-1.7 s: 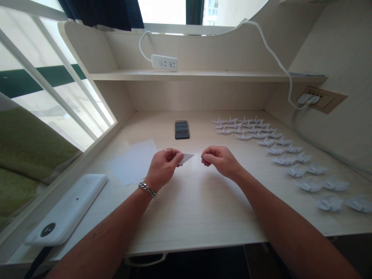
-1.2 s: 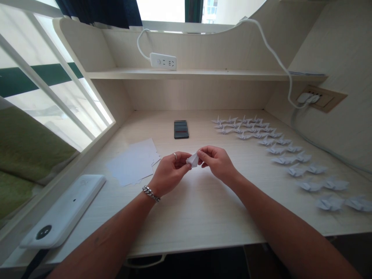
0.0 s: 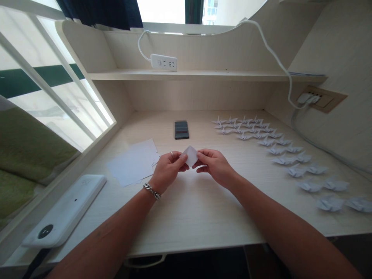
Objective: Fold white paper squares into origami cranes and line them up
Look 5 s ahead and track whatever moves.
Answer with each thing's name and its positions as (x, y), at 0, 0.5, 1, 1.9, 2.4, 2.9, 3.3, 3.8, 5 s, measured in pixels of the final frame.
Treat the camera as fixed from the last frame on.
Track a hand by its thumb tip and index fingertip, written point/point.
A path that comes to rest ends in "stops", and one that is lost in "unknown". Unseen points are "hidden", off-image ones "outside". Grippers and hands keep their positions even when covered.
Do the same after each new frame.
folded white origami paper: (190, 157) (188, 158) (189, 159) (192, 163) (192, 165) (191, 164) (191, 165) (190, 157) (191, 162)
left hand: (190, 155)/(189, 160) (191, 157)/(189, 160) (192, 158)/(189, 161) (193, 163)/(189, 166) (193, 164)/(193, 165) (189, 159)/(189, 160) stops
right hand: (195, 153)/(193, 157) (192, 157)/(190, 159) (193, 157)/(190, 159) (197, 162)/(195, 165) (195, 166)/(191, 159) (195, 165)/(189, 162) (194, 165)/(188, 161) (193, 158)/(195, 160) (193, 162)/(192, 158)

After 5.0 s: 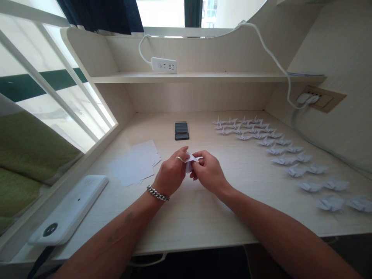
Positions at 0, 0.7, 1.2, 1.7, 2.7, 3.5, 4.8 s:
folded white origami paper: (191, 163) (188, 160) (188, 157) (189, 159) (189, 156) (183, 154) (181, 159)
left hand: (187, 161)/(190, 158) (184, 158)/(187, 152) (186, 160)/(183, 146) (186, 162)/(186, 153) (185, 160)/(189, 153) (184, 156)/(187, 151) (187, 156)/(190, 152)
right hand: (193, 163)/(191, 158) (189, 163)/(188, 161) (190, 161)/(190, 158) (194, 162)/(190, 154) (194, 157)/(189, 151) (188, 153)/(185, 153) (184, 159)/(184, 155)

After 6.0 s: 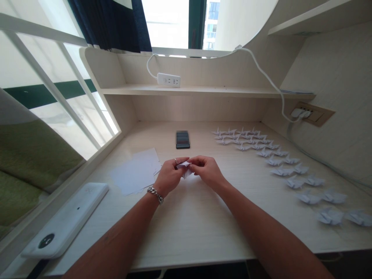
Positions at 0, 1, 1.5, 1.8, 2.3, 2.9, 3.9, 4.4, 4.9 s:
left hand: (190, 165)/(191, 159) (190, 172)/(190, 177) (191, 169)/(193, 171) (188, 165)/(190, 157) (189, 165)/(190, 160) (189, 164)/(190, 160) (191, 159)/(188, 162) (188, 157)/(191, 158) (189, 161)/(191, 157)

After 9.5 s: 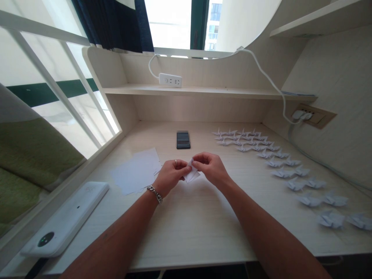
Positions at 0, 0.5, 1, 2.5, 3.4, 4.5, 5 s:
folded white origami paper: (192, 172) (193, 174) (194, 178) (192, 169) (191, 162) (191, 166) (190, 166)
left hand: (195, 168)/(192, 170) (196, 173)/(192, 175) (197, 174)/(194, 178) (191, 167)/(191, 164) (191, 161)/(188, 163) (190, 163)/(189, 167) (187, 160)/(187, 169)
right hand: (192, 163)/(192, 161) (196, 158)/(197, 155) (192, 163)/(193, 162) (195, 163)/(191, 163) (191, 166)/(194, 159) (191, 162)/(192, 166) (192, 164)/(193, 168)

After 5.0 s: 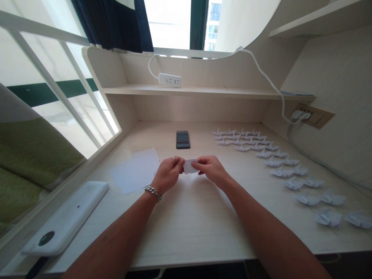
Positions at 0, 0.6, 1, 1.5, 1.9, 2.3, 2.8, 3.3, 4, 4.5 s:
folded white origami paper: (189, 166) (189, 164) (190, 161) (190, 157) (189, 158) (189, 159) (187, 159) (188, 158) (188, 159) (186, 165)
left hand: (186, 160)/(186, 168) (185, 159)/(185, 166) (188, 162)/(185, 158) (191, 160)/(187, 155) (190, 159)/(188, 155) (190, 160)/(189, 155) (184, 157)/(185, 153) (184, 158)/(185, 151) (183, 159)/(186, 156) (191, 167)/(187, 154)
right hand: (191, 163)/(192, 168) (189, 162)/(188, 165) (190, 160)/(191, 165) (193, 159)/(189, 155) (191, 161)/(188, 155) (192, 160)/(188, 154) (193, 163)/(185, 156) (194, 156)/(193, 153) (195, 156)/(194, 154) (193, 160)/(192, 159)

